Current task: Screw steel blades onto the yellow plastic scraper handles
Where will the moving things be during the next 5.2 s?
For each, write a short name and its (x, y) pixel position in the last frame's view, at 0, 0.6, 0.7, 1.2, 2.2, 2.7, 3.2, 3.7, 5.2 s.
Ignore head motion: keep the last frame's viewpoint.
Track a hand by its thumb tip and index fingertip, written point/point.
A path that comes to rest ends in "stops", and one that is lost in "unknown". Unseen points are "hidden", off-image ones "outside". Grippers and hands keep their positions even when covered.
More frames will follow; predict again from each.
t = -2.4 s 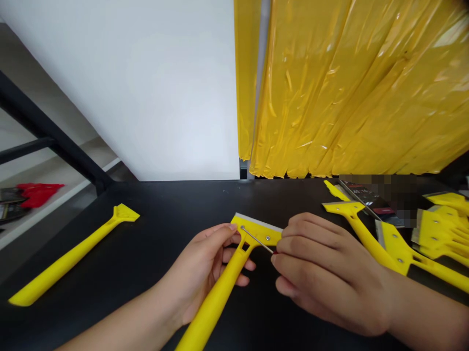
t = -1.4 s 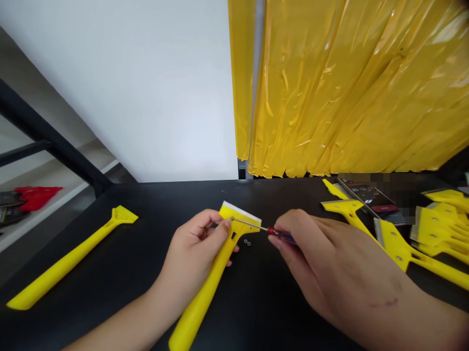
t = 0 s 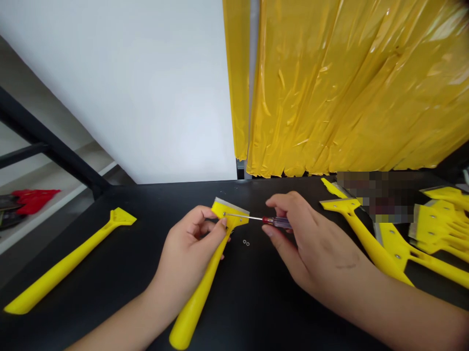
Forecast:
yellow scraper with steel blade: (210, 267) (211, 267) (211, 266) (211, 267) (206, 266) (206, 262) (287, 283) (319, 294) (310, 287)
yellow plastic scraper handle: (75, 257) (75, 257) (75, 257) (75, 257) (75, 257) (75, 257) (75, 257) (75, 257) (137, 247)
small screwdriver with dark red handle: (267, 220) (266, 224) (265, 226) (265, 216) (262, 226) (267, 226) (334, 151) (368, 180) hidden
left hand: (230, 220)/(224, 226) (231, 221)/(224, 225) (231, 220)/(225, 224) (232, 218)/(223, 223) (227, 218)/(225, 218) (225, 213)/(221, 212) (260, 239)/(256, 249) (299, 245)/(303, 247) (179, 213)/(176, 209)
right hand: (273, 228)/(270, 223) (269, 232)/(270, 231) (268, 231)/(271, 236) (272, 220)/(265, 217) (265, 235)/(268, 242) (268, 236)/(251, 218) (332, 168)/(316, 166) (316, 197)/(315, 187) (298, 209)/(287, 203)

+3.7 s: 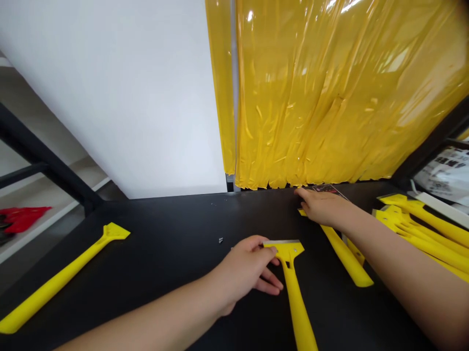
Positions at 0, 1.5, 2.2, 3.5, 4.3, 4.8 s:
yellow scraper with steel blade: (294, 291) (281, 275) stops
yellow plastic scraper handle: (69, 271) (133, 259) (228, 275) (213, 279) stops
small screwdriver with dark red handle: (336, 191) hidden hidden (270, 229) (269, 232) hidden
steel blade: hidden (272, 218) (271, 218) (241, 228) stops
yellow plastic clamp plate: (304, 199) (304, 199) (304, 199) hidden hidden (264, 231)
left hand: (277, 248)/(281, 251) (174, 225)/(170, 222) (254, 237)/(253, 256) (241, 227)/(241, 254) (242, 230)/(242, 254) (241, 226)/(242, 249)
right hand: (297, 207)/(296, 198) (280, 218)/(271, 213) (275, 220)/(276, 220) (251, 234)/(266, 244) (249, 238)/(263, 247) (265, 230)/(273, 228)

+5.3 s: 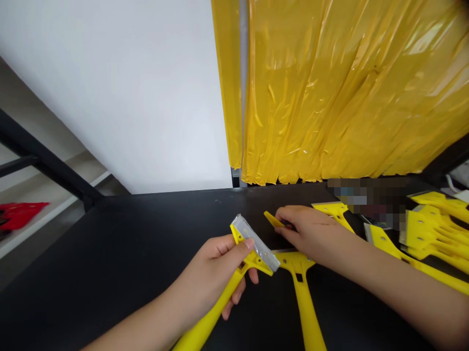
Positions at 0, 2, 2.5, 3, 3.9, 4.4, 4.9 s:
yellow plastic scraper handle: (224, 298) (231, 292) (230, 296) (229, 299) (252, 278) (239, 301) (236, 308)
small screwdriver with dark red handle: hidden hidden hidden hidden (296, 268) (307, 236) (383, 206)
steel blade: (256, 243) (261, 233) (261, 235) (262, 235) (270, 251) (265, 228) (263, 236)
yellow plastic clamp plate: (274, 221) (256, 241) (256, 241) (257, 242) (262, 262) (260, 242) (259, 249)
left hand: (256, 236)/(258, 263) (255, 238)/(263, 264) (257, 241)/(265, 265) (259, 243)/(265, 263) (253, 278)/(269, 226) (264, 250)/(269, 256) (262, 251)/(271, 284)
right hand: (280, 226)/(283, 231) (344, 168)/(351, 169) (352, 181)/(353, 180) unknown

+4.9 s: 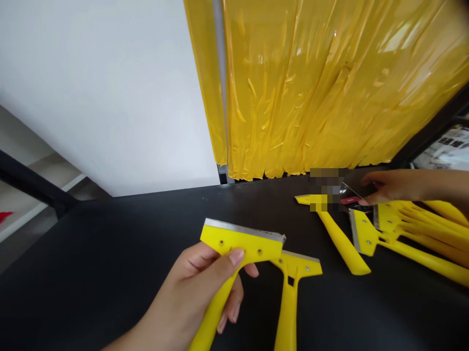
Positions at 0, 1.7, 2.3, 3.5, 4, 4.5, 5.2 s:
yellow plastic scraper handle: (218, 302) (212, 289) (211, 291) (208, 294) (208, 295) (207, 292) (200, 282)
small screwdriver with dark red handle: (358, 195) (334, 156) (275, 226) hidden hidden hidden hidden
steel blade: (245, 230) (232, 221) (230, 223) (231, 221) (232, 222) (230, 218) (215, 212)
yellow plastic clamp plate: (241, 243) (229, 233) (228, 235) (229, 233) (230, 233) (228, 230) (213, 224)
left hand: (243, 245)/(253, 275) (234, 234)/(243, 261) (239, 238)/(243, 257) (235, 235)/(238, 263) (235, 235)/(237, 265) (233, 232)/(236, 262) (223, 226)/(225, 253)
right hand: (359, 193)/(361, 191) (297, 158)/(293, 170) (248, 243)/(250, 250) (336, 181)/(337, 177) (327, 170)/(327, 164) unknown

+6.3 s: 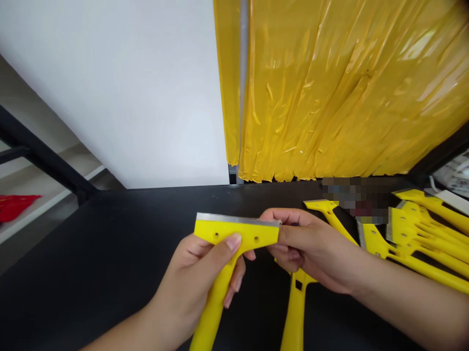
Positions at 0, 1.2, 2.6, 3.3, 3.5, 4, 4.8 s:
yellow plastic scraper handle: (218, 292) (201, 266) (205, 262) (215, 276) stops
small screwdriver with dark red handle: hidden (283, 220) (273, 233) (292, 218) (290, 219) (289, 220) (289, 224)
steel blade: (239, 219) (211, 194) (212, 197) (236, 214) stops
yellow plastic clamp plate: (237, 231) (211, 203) (212, 204) (234, 220) stops
small silver screw: hidden hidden (242, 235) (244, 221) stops
left hand: (240, 230)/(252, 259) (220, 206)/(219, 231) (223, 208)/(220, 229) (236, 223)/(237, 246) stops
right hand: (264, 232)/(270, 238) (261, 225)/(267, 234) (269, 235)/(265, 243) (294, 211)/(286, 221) (292, 213)/(284, 222) (291, 213)/(283, 222) (291, 221)/(280, 227)

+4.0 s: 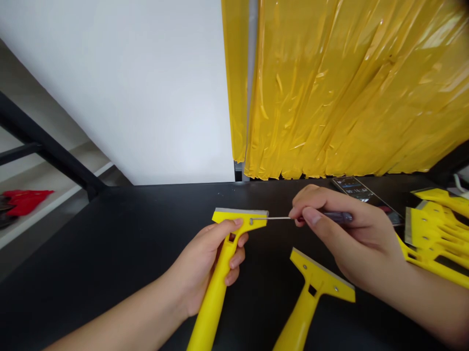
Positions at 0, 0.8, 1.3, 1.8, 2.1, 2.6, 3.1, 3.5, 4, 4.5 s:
small screwdriver with dark red handle: (301, 218) (301, 223) (298, 213) (287, 208) (290, 207) (292, 209) (293, 210) (293, 210) (297, 205) (300, 208)
right hand: (303, 212)/(295, 220) (304, 219)/(292, 226) (297, 202)/(292, 215) (289, 193)/(283, 206) (293, 191)/(287, 204) (294, 198)/(290, 209) (295, 197)/(291, 210) (296, 197)/(291, 210) (301, 192)/(296, 203) (303, 196)/(296, 203)

